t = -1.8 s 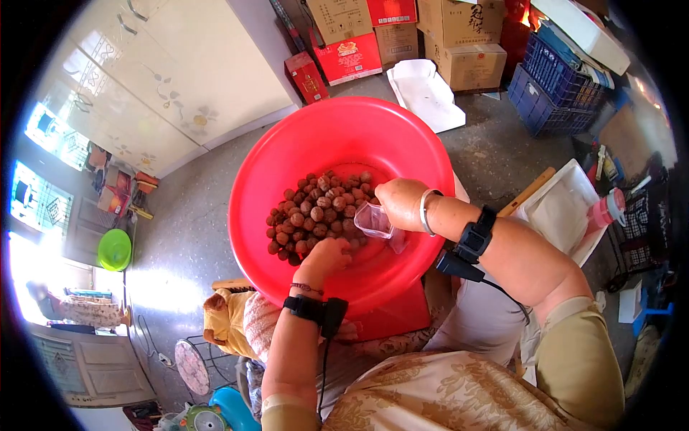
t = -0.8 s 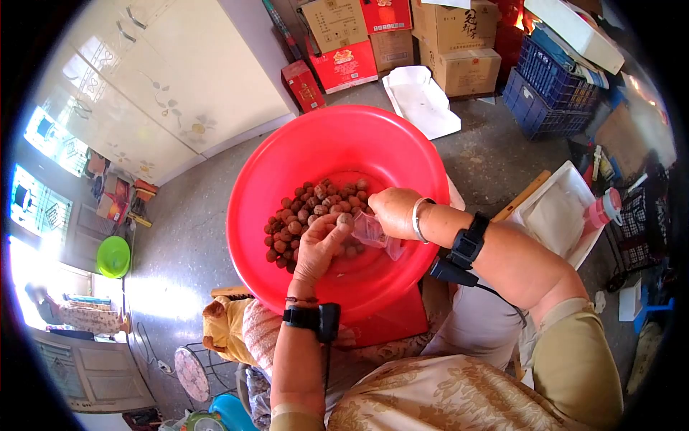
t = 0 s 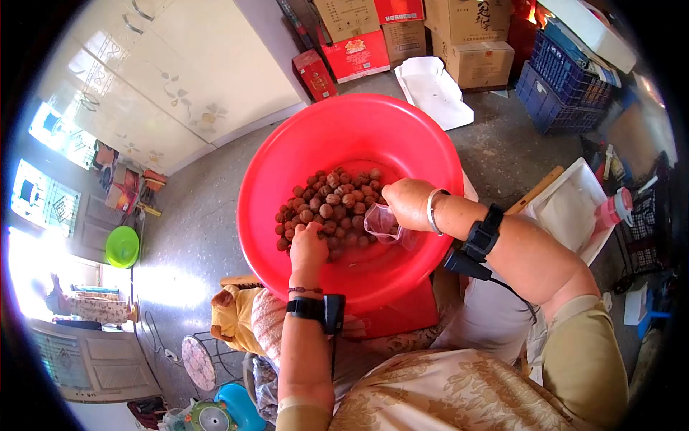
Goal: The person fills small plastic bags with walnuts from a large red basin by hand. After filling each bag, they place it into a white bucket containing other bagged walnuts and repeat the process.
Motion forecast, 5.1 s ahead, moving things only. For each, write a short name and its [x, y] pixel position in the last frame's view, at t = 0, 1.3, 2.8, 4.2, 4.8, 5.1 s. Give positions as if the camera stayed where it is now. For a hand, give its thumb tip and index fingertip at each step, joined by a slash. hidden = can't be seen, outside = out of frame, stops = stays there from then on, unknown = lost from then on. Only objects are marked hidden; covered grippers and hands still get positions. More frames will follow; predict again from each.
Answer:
brown walnut: hidden hidden hidden hidden [322, 200] [360, 209]
left hand: [319, 235]/[318, 225] [368, 211]/[365, 210] [360, 213]/[355, 208] [309, 201]/[306, 202] [326, 198]/[321, 196] [360, 210]/[356, 201]

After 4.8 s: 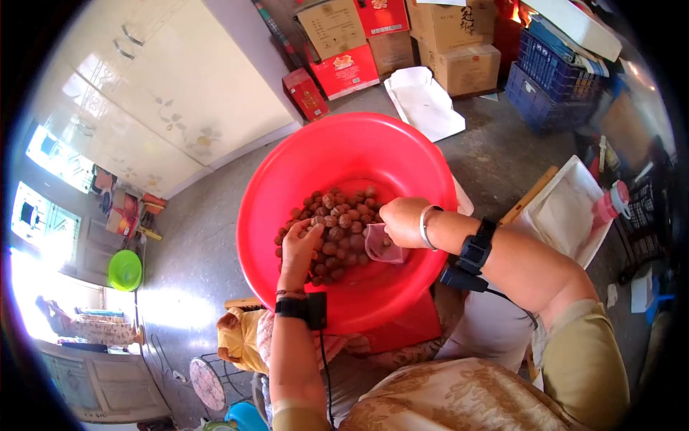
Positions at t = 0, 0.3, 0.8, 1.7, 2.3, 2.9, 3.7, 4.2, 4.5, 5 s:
brown walnut: [318, 223] [354, 231] [353, 239] hidden hidden hidden hidden hidden hidden hidden
left hand: [321, 222]/[317, 219] [354, 233]/[350, 224] [367, 233]/[359, 226] [349, 245]/[348, 238] [364, 266]/[369, 254] [364, 266]/[367, 259] [358, 228]/[364, 230] [366, 238]/[361, 219] [366, 232]/[363, 214] [383, 260]/[387, 251]

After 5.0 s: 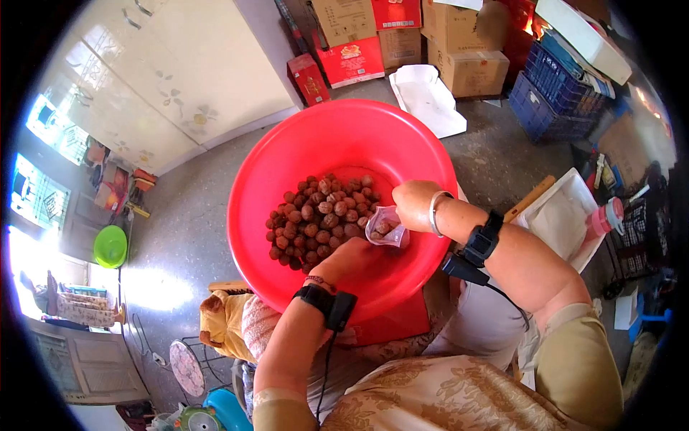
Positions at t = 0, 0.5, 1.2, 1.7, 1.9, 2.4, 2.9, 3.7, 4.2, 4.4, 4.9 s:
left hand: [379, 251]/[384, 242] [373, 251]/[381, 241] [350, 211]/[348, 208] [329, 220]/[325, 218] [328, 238]/[327, 235] [328, 243]/[328, 242] [342, 266]/[342, 264] [356, 252]/[351, 247] [369, 212]/[367, 205] [368, 210]/[367, 209] [379, 211]/[377, 207]

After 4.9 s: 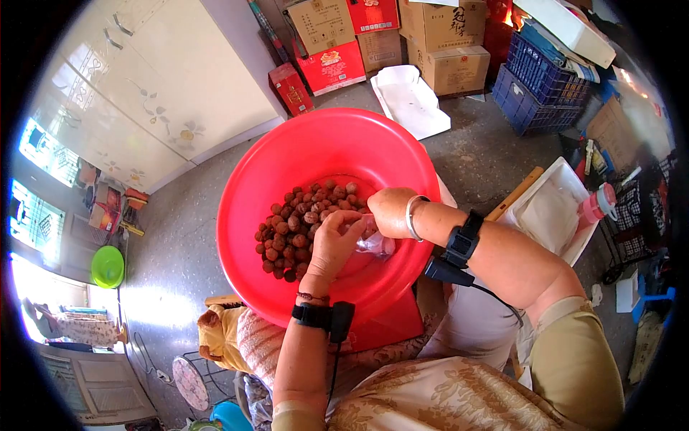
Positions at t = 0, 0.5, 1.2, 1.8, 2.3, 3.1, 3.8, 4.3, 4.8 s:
left hand: [360, 219]/[358, 215] [352, 225]/[350, 231] [324, 223]/[323, 230] [338, 261]/[331, 254] [336, 261]/[331, 257] [345, 259]/[340, 253] [343, 220]/[342, 220] [335, 213]/[337, 207] [338, 255]/[333, 249]

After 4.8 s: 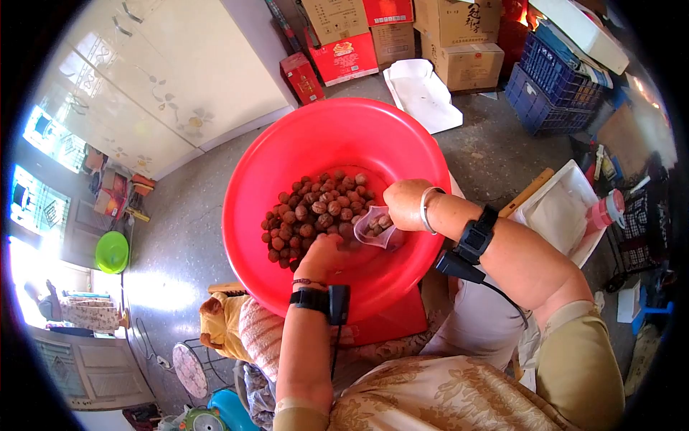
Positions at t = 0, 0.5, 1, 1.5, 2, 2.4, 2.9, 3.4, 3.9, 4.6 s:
left hand: [345, 247]/[340, 241] [347, 249]/[351, 242] [350, 256]/[357, 245] [359, 258]/[366, 245] [363, 264]/[375, 251] [341, 206]/[336, 194] [365, 217]/[358, 198] [323, 214]/[319, 203] [317, 267]/[319, 254] [323, 270]/[324, 259]

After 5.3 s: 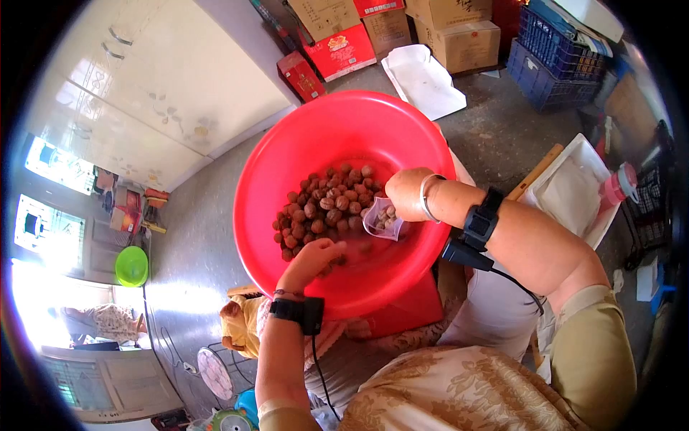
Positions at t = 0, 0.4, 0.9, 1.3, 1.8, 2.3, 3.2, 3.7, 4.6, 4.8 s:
small clear plastic bag: [384, 220] [388, 219] [387, 220] [388, 220] [388, 221] [385, 226] [364, 248] outside [328, 413] [328, 416]
left hand: [345, 247]/[339, 259] [328, 213]/[337, 225] [360, 200]/[366, 201] [367, 208]/[368, 197] [365, 213]/[363, 196] [362, 212]/[368, 204] [354, 282]/[352, 284] [208, 426]/[206, 423] [308, 412]/[306, 411] [307, 414]/[302, 414]
right hand: [409, 203]/[407, 200] [409, 204]/[408, 200] [408, 204]/[408, 199] [407, 204]/[408, 199] [404, 203]/[401, 199] [394, 223]/[399, 209] [331, 261]/[335, 257] [357, 202]/[359, 200] [395, 177]/[399, 179] [395, 181]/[399, 183]

